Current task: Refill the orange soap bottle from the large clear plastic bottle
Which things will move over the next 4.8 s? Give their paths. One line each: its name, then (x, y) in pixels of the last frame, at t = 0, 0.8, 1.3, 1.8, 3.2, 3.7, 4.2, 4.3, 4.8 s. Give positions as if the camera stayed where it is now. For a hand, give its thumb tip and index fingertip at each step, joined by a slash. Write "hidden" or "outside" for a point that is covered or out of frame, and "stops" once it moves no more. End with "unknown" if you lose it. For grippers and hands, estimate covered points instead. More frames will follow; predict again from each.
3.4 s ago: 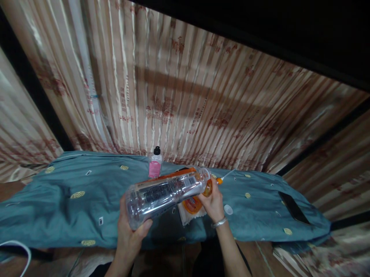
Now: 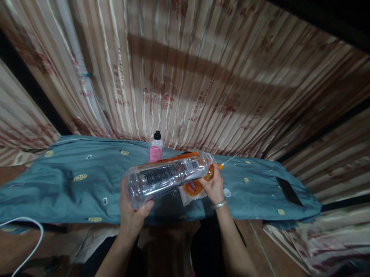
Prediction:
left hand: (153, 196)/(139, 174) (151, 196)/(137, 172) (152, 196)/(138, 172) (151, 195)/(138, 173) (152, 195)/(140, 187) stops

